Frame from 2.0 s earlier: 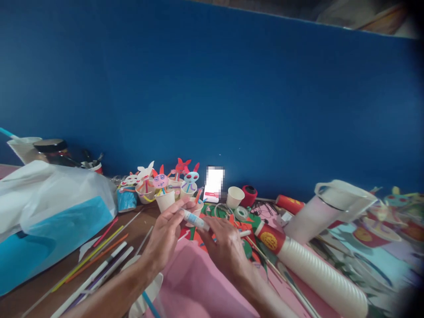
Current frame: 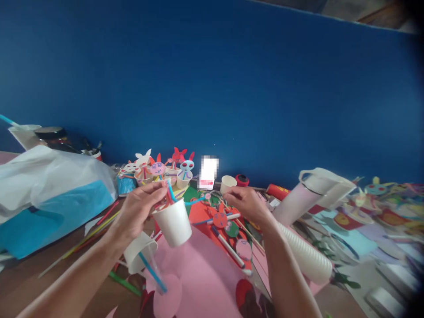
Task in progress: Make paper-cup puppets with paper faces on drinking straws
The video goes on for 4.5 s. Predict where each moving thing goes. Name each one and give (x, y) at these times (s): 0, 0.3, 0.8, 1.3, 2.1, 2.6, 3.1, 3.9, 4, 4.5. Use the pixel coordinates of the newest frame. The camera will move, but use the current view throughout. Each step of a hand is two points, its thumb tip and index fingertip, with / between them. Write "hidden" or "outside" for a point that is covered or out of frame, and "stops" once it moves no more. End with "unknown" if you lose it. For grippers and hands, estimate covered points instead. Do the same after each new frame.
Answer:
white paper cup with orange and blue straws: (174, 223) (162, 213) (170, 238) (187, 260) (187, 262) (187, 263) (185, 261) (181, 230) (180, 231) (180, 239)
red-orange paper rabbit face: (219, 219) (220, 219) (221, 212) (200, 203) (195, 210) (194, 210) (193, 211) (176, 191) (176, 191) (183, 197)
left hand: (169, 189)/(172, 185) (155, 183)/(158, 178) (175, 200)/(176, 204) (195, 220)/(195, 223) unknown
right hand: (226, 196)/(223, 201) (229, 213)/(231, 214) (227, 209)/(228, 210) (209, 201)/(207, 201) (203, 208)/(202, 211) (203, 209)/(202, 211) (201, 210)/(199, 211) (212, 193)/(210, 200) (212, 193)/(211, 200) (204, 202)/(204, 205)

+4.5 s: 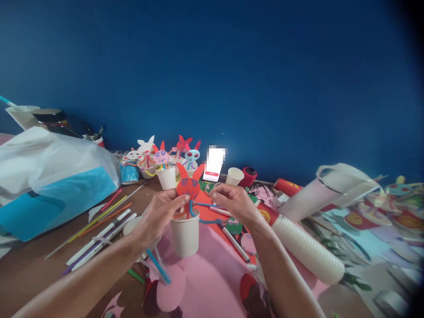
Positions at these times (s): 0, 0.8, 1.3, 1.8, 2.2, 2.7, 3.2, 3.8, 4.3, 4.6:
white paper cup with orange and blue straws: (185, 235) (191, 243) (193, 245) (211, 216) (220, 214) (213, 217) stops
red-orange paper rabbit face: (188, 188) (200, 199) (202, 200) (235, 177) (244, 174) (232, 177) stops
left hand: (191, 196)/(194, 195) (202, 210)/(204, 207) (202, 216)/(208, 209) (182, 195)/(186, 204) (207, 212)/(209, 201) (217, 227)/(220, 212) (215, 225)/(219, 211) (216, 227)/(221, 214) stops
right hand: (212, 194)/(211, 198) (201, 204)/(198, 203) (204, 203)/(199, 202) (233, 183)/(228, 180) (241, 180)/(237, 178) (232, 182)/(226, 179) (231, 181)/(225, 179) (228, 183)/(222, 181) stops

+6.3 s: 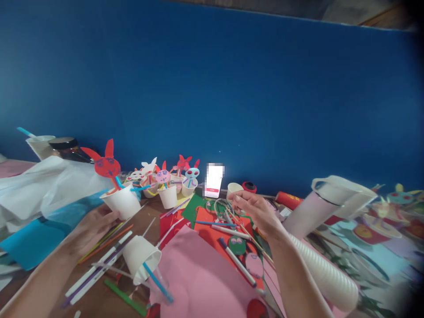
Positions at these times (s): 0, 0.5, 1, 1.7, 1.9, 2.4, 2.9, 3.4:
white paper cup with orange and blue straws: hidden hidden (136, 216) (145, 215) (147, 213) (151, 211) stops
red-orange paper rabbit face: hidden hidden (137, 187) (149, 185) (152, 184) (157, 181) stops
right hand: (234, 197)/(227, 199) (230, 202)/(224, 204) (227, 204)/(222, 207) (225, 206)/(220, 210) stops

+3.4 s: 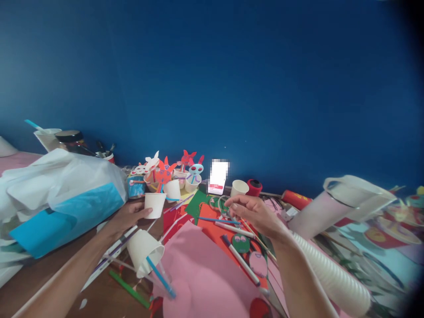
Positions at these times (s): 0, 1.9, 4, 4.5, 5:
blue cup puppet with white and yellow rabbit: (136, 180) (137, 179) (137, 171) stops
left hand: (156, 210)/(156, 208) (139, 166)/(138, 166) (138, 170)/(136, 169) (139, 172)/(136, 175) (133, 179)/(135, 178)

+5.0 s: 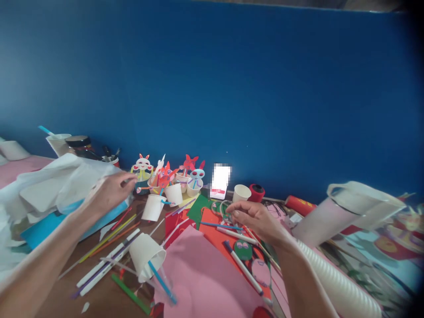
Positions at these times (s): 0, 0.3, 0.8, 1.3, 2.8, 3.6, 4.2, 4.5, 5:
white paper cup with orange and blue straws: (152, 208) (152, 208) (152, 208) (154, 207) (115, 198) (140, 210) (143, 207) stops
red-orange paper rabbit face: (164, 179) (164, 179) (164, 179) (165, 178) (117, 162) (141, 190) (145, 184) (147, 182) (149, 182)
left hand: (137, 183)/(139, 182) (147, 218)/(149, 220) (147, 210)/(141, 205) (155, 210)/(153, 208) (123, 202)/(110, 196) (145, 214)/(136, 203) unknown
right hand: (233, 211)/(227, 214) (234, 212)/(227, 214) (232, 213)/(227, 217) (232, 213)/(227, 216) (231, 215)/(225, 217) (232, 216)/(225, 218) (229, 216)/(223, 218) (222, 220)/(217, 222) (188, 198)/(185, 199)

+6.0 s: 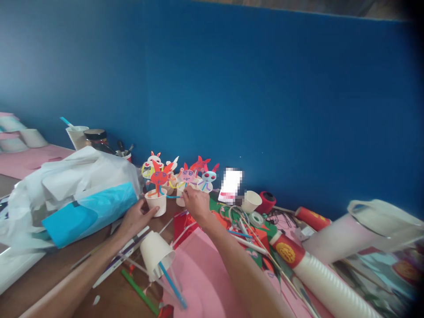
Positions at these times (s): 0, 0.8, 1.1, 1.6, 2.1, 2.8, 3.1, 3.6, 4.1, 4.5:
white paper cup with orange and blue straws: (156, 203) (158, 203) (159, 203) (161, 203) (165, 203) (167, 205) (167, 204) (168, 204) (167, 205) (163, 206)
red-orange paper rabbit face: (159, 178) (163, 180) (163, 181) (168, 180) (175, 179) (175, 181) (176, 181) (177, 180) (175, 181) (171, 181)
left hand: (157, 209)/(155, 202) (158, 210)/(155, 204) (158, 210)/(156, 205) (158, 210)/(156, 202) (161, 209)/(159, 206) (162, 209)/(161, 208) (164, 210)/(161, 207) (165, 210)/(161, 203) (167, 209)/(164, 204) (164, 211)/(161, 204)

